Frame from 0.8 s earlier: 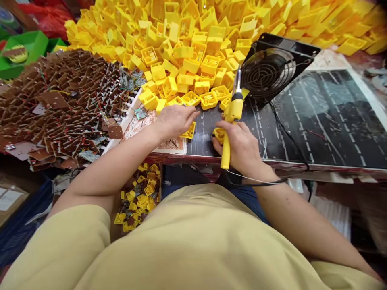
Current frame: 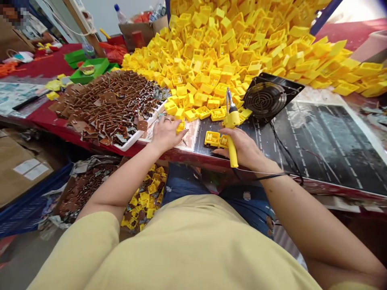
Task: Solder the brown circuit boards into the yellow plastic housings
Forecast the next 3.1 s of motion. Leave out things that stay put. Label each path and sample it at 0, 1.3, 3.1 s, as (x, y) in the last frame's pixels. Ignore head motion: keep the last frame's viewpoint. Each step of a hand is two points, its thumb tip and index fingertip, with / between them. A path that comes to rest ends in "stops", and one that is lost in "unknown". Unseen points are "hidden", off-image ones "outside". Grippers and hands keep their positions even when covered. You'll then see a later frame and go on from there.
yellow soldering gun: (232, 129) (227, 133) (251, 146)
yellow plastic housing: (180, 125) (196, 138) (209, 136)
yellow plastic housing: (224, 141) (221, 143) (238, 135)
left hand: (188, 132)/(184, 123) (132, 100)/(128, 99) (197, 141)/(196, 145)
right hand: (216, 151)/(218, 134) (216, 148)/(214, 134) (250, 154)/(245, 140)

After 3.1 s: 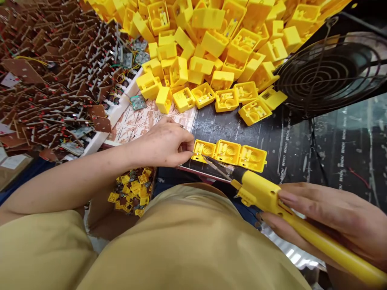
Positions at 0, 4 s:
yellow soldering gun: (275, 203) (322, 172)
left hand: (185, 152)/(184, 157) (166, 92)/(166, 98)
right hand: (268, 209)/(268, 191) (263, 174)/(265, 164)

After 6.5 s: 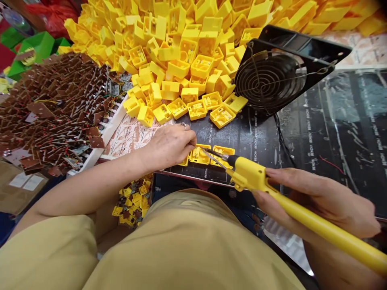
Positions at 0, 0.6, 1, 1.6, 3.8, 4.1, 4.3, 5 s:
yellow soldering gun: (266, 187) (273, 184) (273, 181) (271, 189) (241, 149) (226, 149) (224, 149) (232, 144)
yellow plastic housing: (200, 154) (201, 154) (201, 154) (201, 154) (208, 157) (180, 150) stops
yellow plastic housing: (223, 156) (223, 156) (223, 156) (223, 156) (224, 161) (203, 159) stops
left hand: (191, 144)/(190, 146) (191, 144)/(190, 147) (190, 144)/(191, 147) (190, 150)/(188, 156) (204, 171)/(217, 149) (151, 125)/(158, 110) (129, 92)/(130, 87) (120, 73)/(126, 70)
right hand: (253, 188)/(263, 173) (257, 191)/(264, 191) (259, 187)/(272, 168) (259, 199)/(268, 171) (218, 168)/(220, 151) (199, 169)/(202, 153) (199, 169)/(203, 150) (203, 159)/(205, 144)

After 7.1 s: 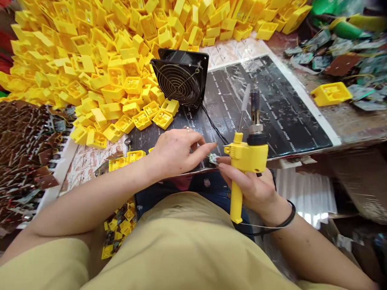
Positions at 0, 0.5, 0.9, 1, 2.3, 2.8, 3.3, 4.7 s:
yellow soldering gun: (243, 165) (262, 161) (232, 154) (229, 154) (219, 139) (268, 157) hidden (281, 204)
small circuit board with wires: (213, 159) (202, 165) (195, 165) (193, 161) hidden hidden hidden hidden
left hand: (210, 145)/(200, 148) (197, 156)/(193, 158) (192, 160)/(185, 158) (193, 160)/(183, 158) (189, 150)/(189, 152) (193, 150)/(190, 152) (195, 155)/(194, 157) (195, 149)/(193, 153)
right hand: (223, 170)/(217, 168) (221, 177)/(239, 165) (207, 170)/(213, 159) (204, 172)/(210, 160) (202, 158)/(199, 145) (227, 168)/(232, 152) unknown

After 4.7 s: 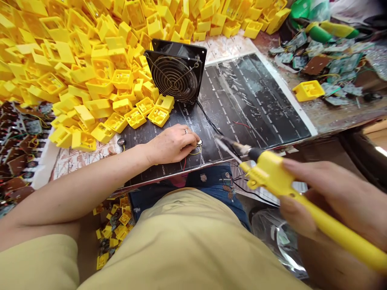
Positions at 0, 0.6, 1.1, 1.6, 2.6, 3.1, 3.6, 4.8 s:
yellow soldering gun: (289, 192) (253, 199) (258, 198) (263, 197) (288, 172) (266, 160) hidden (204, 177)
left hand: (194, 146)/(193, 150) (195, 146)/(193, 150) (196, 145)/(193, 149) (197, 145)/(193, 149) (178, 129)/(178, 133) (189, 159)/(197, 156) (111, 137)/(135, 142) (150, 152)/(150, 154)
right hand: (278, 194)/(290, 159) (230, 190)/(241, 192) unknown

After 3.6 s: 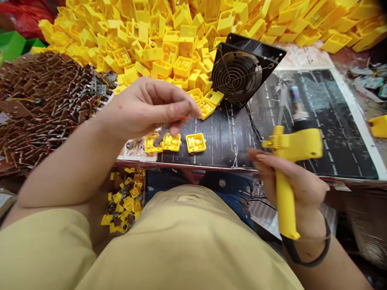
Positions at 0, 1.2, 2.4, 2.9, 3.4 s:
left hand: (203, 103)/(200, 118) (188, 137)/(186, 139) (186, 141)/(184, 144) (185, 142)/(182, 147) (184, 142)/(182, 147)

